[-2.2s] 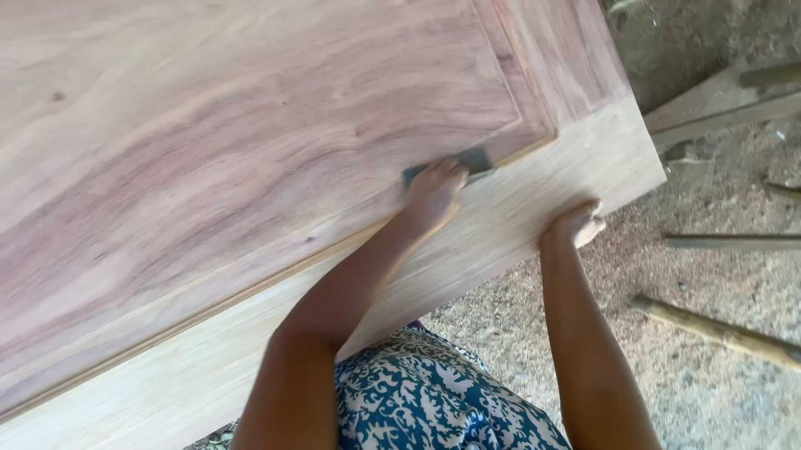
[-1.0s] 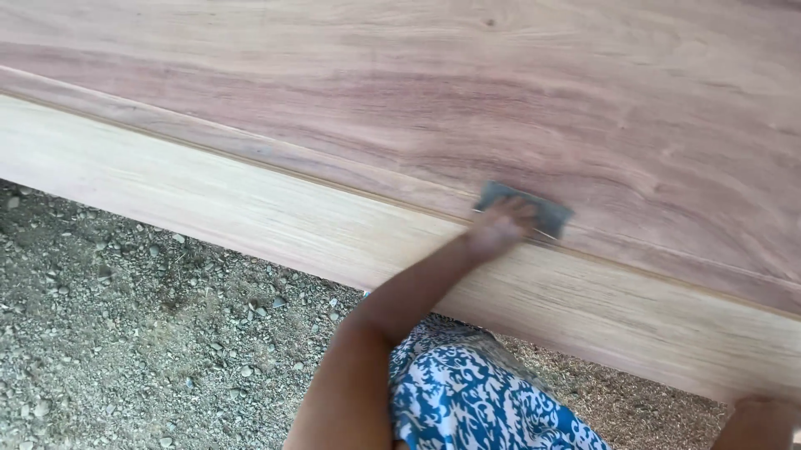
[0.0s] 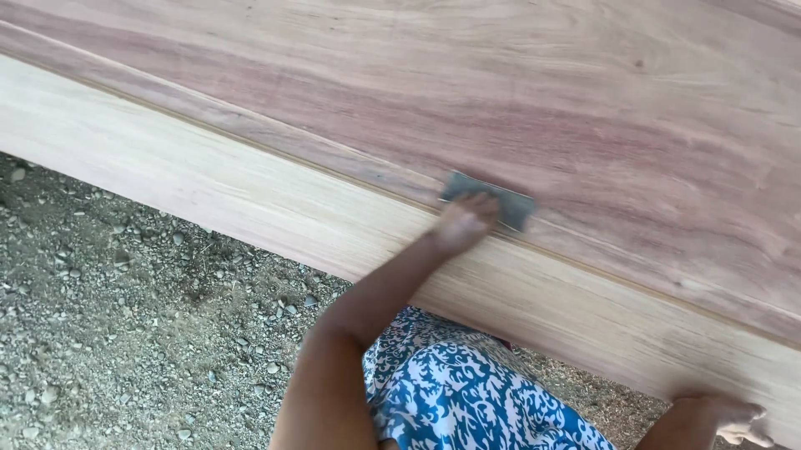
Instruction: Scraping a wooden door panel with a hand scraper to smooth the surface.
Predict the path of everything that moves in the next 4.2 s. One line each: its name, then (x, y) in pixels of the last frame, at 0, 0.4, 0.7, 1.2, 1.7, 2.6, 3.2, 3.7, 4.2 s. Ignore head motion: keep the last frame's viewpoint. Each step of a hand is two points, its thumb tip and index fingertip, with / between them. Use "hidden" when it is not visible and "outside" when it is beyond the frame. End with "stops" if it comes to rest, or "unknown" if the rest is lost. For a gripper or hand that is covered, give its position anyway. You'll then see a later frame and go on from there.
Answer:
folded gray sandpaper: (488, 201) (311, 132) (433, 181) (359, 163) (579, 261) (453, 202) (366, 164) (548, 286) (586, 250)
left hand: (483, 222)/(483, 216) (328, 155)/(333, 155) (430, 205)/(432, 202) (355, 185)/(369, 185) (581, 278)/(593, 270) (455, 215)/(462, 211) (373, 182)/(384, 170) (541, 317)/(558, 302) (588, 286)/(600, 274)
right hand: (724, 422)/(767, 430) (727, 408)/(773, 413) (719, 409)/(761, 414) (676, 415)/(724, 425) outside (706, 391)/(748, 414) (689, 439)/(725, 427) (687, 432)/(719, 425) (676, 366)/(673, 368)

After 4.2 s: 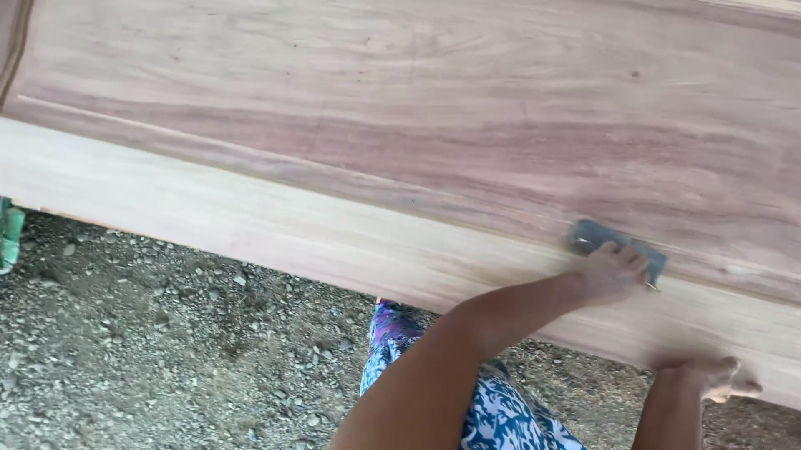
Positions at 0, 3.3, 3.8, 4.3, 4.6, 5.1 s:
folded gray sandpaper: (618, 251) (333, 186) (269, 168) (369, 193) (483, 220) (589, 251)
left hand: (628, 286)/(638, 273) (340, 216)/(340, 212) (262, 186)/(275, 187) (355, 215)/(366, 211) (470, 249)/(486, 240) (587, 282)/(594, 275)

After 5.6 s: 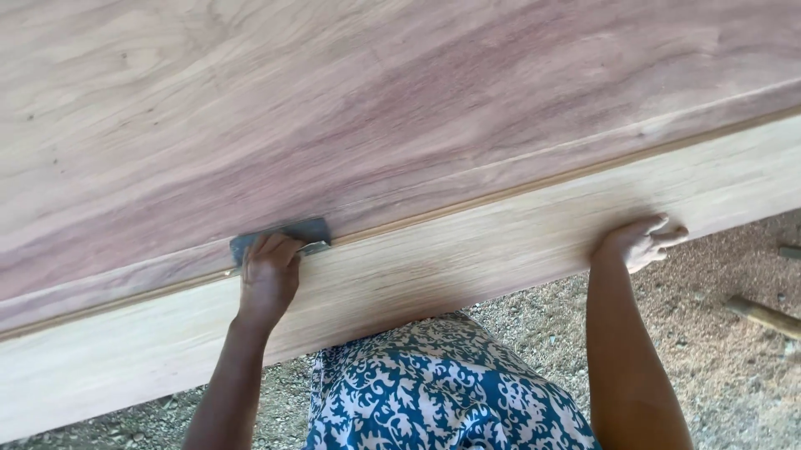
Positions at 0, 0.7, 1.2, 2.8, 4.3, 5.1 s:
folded gray sandpaper: (280, 243) (203, 238) (261, 218) (89, 314) (166, 265) (84, 283)
left hand: (302, 253)/(307, 245) (250, 248)/(241, 230) (305, 233)/(300, 216) outside/(84, 411) outside outside
right hand: (669, 216)/(693, 233) (642, 279)/(674, 251) (629, 200)/(666, 191) (546, 233)/(566, 218) (216, 254)/(211, 243) (151, 269)/(141, 272)

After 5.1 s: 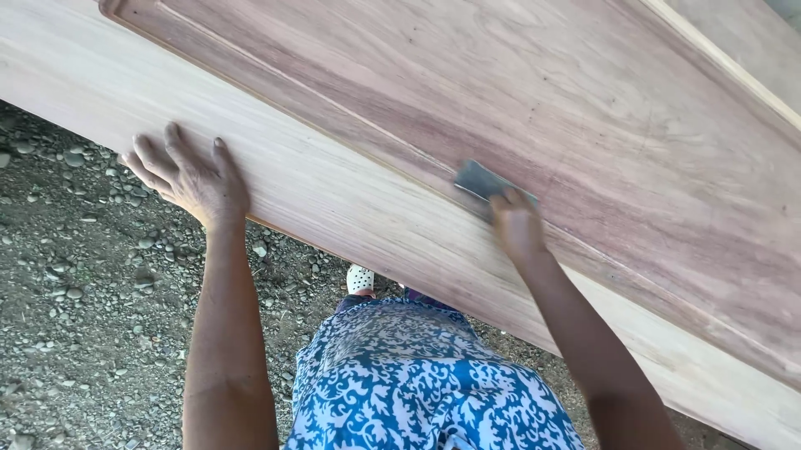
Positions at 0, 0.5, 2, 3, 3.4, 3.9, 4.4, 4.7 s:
folded gray sandpaper: (493, 190) (465, 173) (508, 194) (491, 199) (356, 128) (432, 171) (603, 259) (521, 214)
right hand: (503, 212)/(498, 208) (473, 197)/(467, 191) (511, 210)/(505, 205) (500, 218)/(496, 211) (371, 148)/(371, 143) (445, 185)/(442, 179) (605, 269)/(607, 260) (527, 231)/(524, 223)

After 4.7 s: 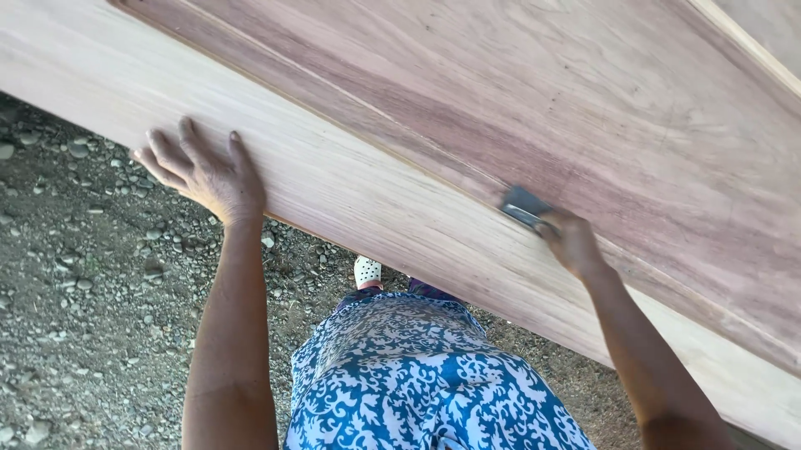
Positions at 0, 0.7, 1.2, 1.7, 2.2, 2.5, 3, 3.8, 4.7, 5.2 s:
folded gray sandpaper: (532, 211) (335, 105) (541, 223) (420, 157) (304, 95) (446, 169) (605, 255) (322, 104) (351, 120) (448, 169)
right hand: (537, 228)/(535, 220) (351, 127)/(351, 124) (546, 239)/(545, 228) (429, 174)/(426, 168) (323, 113)/(327, 114) (457, 187)/(456, 188) (610, 266)/(610, 256) (333, 124)/(338, 125) (364, 141)/(363, 136) (462, 199)/(456, 178)

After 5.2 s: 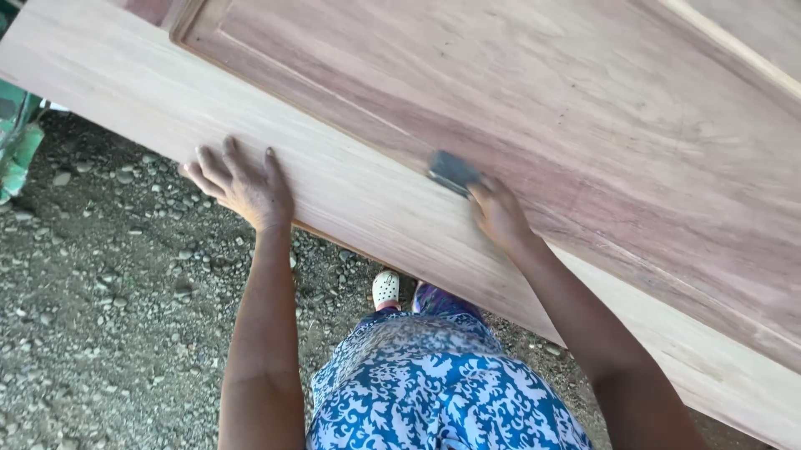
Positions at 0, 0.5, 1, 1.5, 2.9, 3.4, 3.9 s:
folded gray sandpaper: (462, 176) (553, 196) (544, 212) (545, 211) (454, 150) (230, 35) (376, 122)
left hand: (270, 153)/(227, 142) (264, 152)/(223, 142) (263, 158)/(223, 143) (264, 154)/(222, 143) (109, 51)/(51, 42) (105, 52)/(54, 45) (102, 49)/(52, 41)
right hand: (476, 205)/(470, 185) (558, 223)/(558, 213) (550, 227)/(561, 213) (561, 235)/(552, 223) (464, 182)/(453, 167) (255, 63)/(242, 54) (393, 147)/(383, 136)

